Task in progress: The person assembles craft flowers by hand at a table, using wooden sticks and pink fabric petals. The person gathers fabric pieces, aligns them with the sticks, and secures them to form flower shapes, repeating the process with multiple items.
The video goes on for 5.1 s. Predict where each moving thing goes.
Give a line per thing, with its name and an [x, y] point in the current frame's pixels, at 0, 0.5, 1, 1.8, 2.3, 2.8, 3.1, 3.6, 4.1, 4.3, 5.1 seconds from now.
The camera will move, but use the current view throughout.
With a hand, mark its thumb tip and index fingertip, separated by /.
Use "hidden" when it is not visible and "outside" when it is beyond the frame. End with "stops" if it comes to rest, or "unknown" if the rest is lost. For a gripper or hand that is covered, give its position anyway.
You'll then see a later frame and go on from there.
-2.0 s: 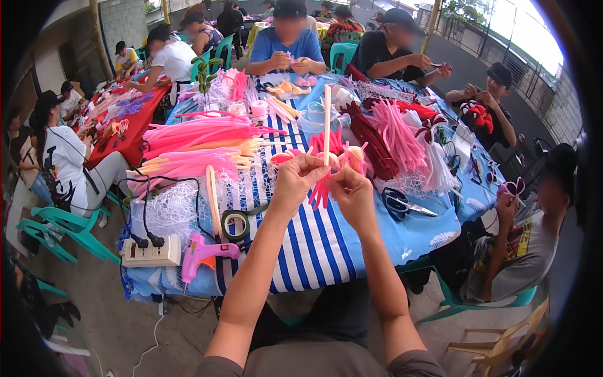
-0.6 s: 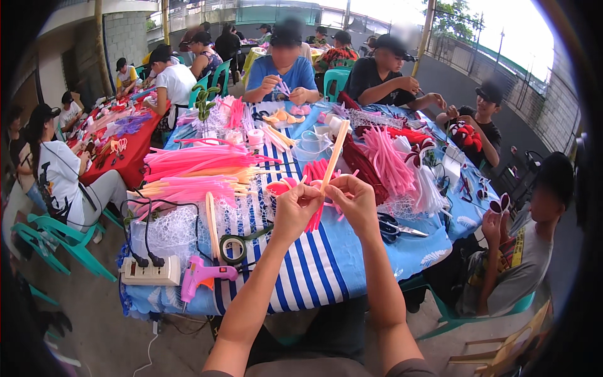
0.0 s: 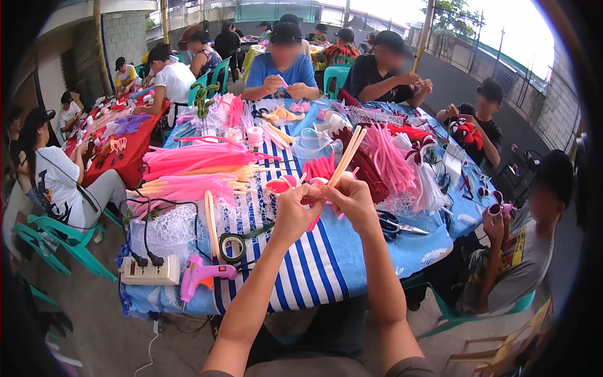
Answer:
left hand: [322, 199]/[320, 196] [324, 196]/[317, 187] [327, 202]/[325, 189] [318, 192]/[318, 188] [318, 192]/[319, 189] [322, 193]/[323, 190] [316, 192]/[316, 189] [318, 193]/[319, 189] [322, 197]/[322, 194] [323, 196]/[315, 194] [322, 193]/[321, 181]
right hand: [324, 186]/[324, 190] [325, 184]/[324, 191] [329, 181]/[329, 189] [324, 182]/[325, 192] [327, 187]/[324, 189] [329, 188]/[326, 187] [321, 196]/[321, 187] [325, 195]/[328, 185] stops

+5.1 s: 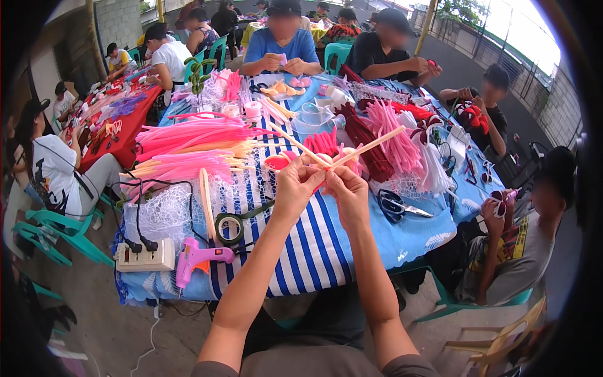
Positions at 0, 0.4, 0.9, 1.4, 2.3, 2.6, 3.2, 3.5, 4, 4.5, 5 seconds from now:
pink and cream pipe cleaner bundle: [329, 169] [326, 165] [322, 158] [325, 161] [314, 162] [320, 163] [320, 159] [316, 158] [317, 160] [322, 161] [324, 165]
left hand: [325, 170]/[324, 158] [322, 169]/[322, 162] [317, 163]/[318, 156] [320, 165]/[322, 163] [314, 161]/[310, 161] [319, 167]/[318, 165] [316, 163]/[315, 164] [315, 160]/[311, 162] [314, 166]/[315, 163] [317, 167]/[317, 164] [323, 169]/[323, 169]
right hand: [330, 173]/[325, 170] [329, 169]/[329, 169] [325, 161]/[322, 156] [326, 162]/[324, 162] [320, 164]/[313, 163] [326, 161]/[319, 162] [323, 159]/[323, 159] [325, 156]/[328, 159] [326, 161]/[321, 160] [326, 161]/[321, 162] [329, 163]/[327, 160]

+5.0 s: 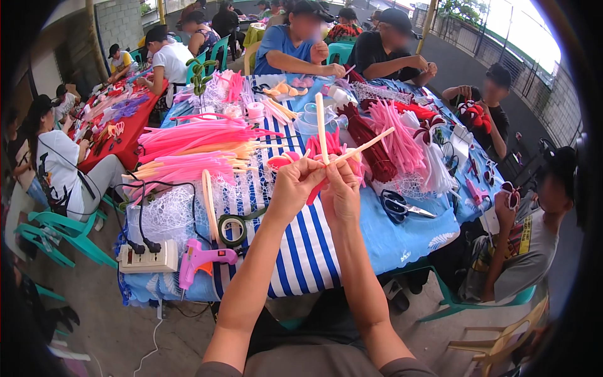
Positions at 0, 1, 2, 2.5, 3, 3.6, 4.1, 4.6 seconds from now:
pink and cream pipe cleaner bundle: [327, 166] [325, 165] [317, 182] [327, 251] stops
left hand: [325, 170]/[326, 169] [324, 169]/[321, 165] [300, 156]/[294, 150] [319, 255]/[327, 246] [317, 264]/[327, 250] [316, 264]/[331, 252] stops
right hand: [332, 163]/[329, 160] [325, 165]/[325, 165] [318, 182]/[316, 181] [340, 226]/[333, 222] [362, 252]/[361, 246] [363, 259]/[360, 254] [359, 272]/[356, 266] [360, 263]/[354, 254]

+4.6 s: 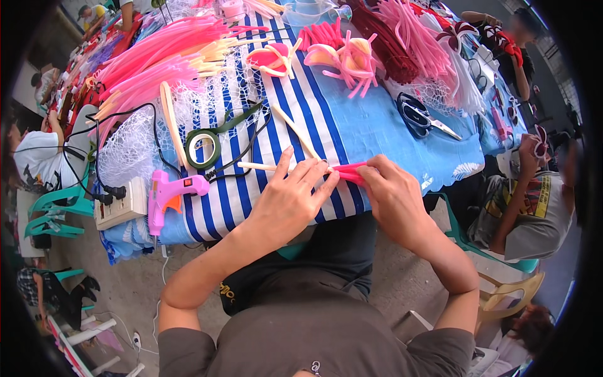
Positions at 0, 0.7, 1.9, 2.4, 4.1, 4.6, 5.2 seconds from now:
left hand: [313, 193]/[331, 173] [314, 195]/[333, 175] [317, 199]/[329, 179] [317, 199]/[331, 175] [315, 207]/[330, 179] [314, 208]/[328, 181] [318, 208]/[326, 187]
right hand: [371, 187]/[363, 175] [362, 173]/[357, 167] [360, 169]/[359, 164] [376, 194]/[367, 179] [370, 190]/[362, 178] [365, 187]/[365, 179] [362, 170]/[364, 167]

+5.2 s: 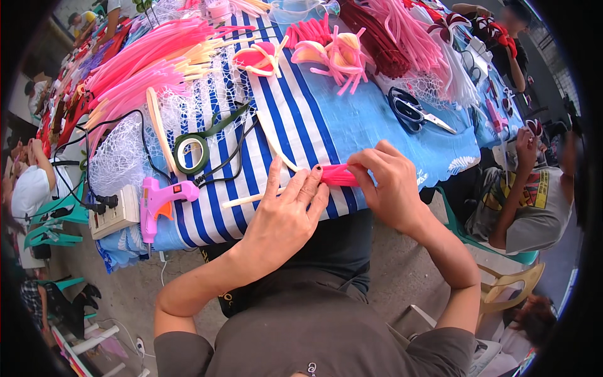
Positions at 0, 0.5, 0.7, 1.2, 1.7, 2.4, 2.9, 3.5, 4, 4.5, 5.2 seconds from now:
left hand: [310, 209]/[318, 187] [308, 209]/[321, 183] [307, 210]/[321, 184] [307, 210]/[321, 184] [309, 209]/[319, 183] [311, 205]/[322, 180] [311, 204]/[321, 183] [320, 201]/[325, 177] [316, 206]/[323, 183] stops
right hand: [354, 169]/[356, 166] [350, 173]/[354, 169] [349, 180]/[352, 174] stops

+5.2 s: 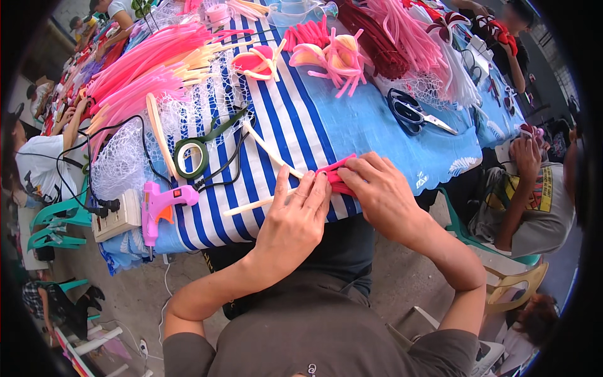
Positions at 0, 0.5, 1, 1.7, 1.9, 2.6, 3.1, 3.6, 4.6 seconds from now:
pink and cream pipe cleaner bundle: [318, 181] [320, 181] [323, 180] [315, 180] [316, 178] [310, 159] [303, 163] [304, 164] [297, 155]
left hand: [315, 208]/[325, 185] [322, 210]/[329, 184] [309, 206]/[319, 178] [287, 194]/[300, 180] [302, 182]/[306, 173] [314, 165]/[302, 153] [305, 166]/[292, 151] [303, 166]/[290, 150] [289, 154]/[288, 152]
right hand: [356, 193]/[348, 177] [366, 209]/[356, 181] [334, 230]/[341, 174] [333, 231]/[340, 175] [328, 230]/[339, 173] [325, 183]/[327, 154] [317, 178]/[317, 167] [323, 173]/[319, 165] [309, 165]/[300, 160]

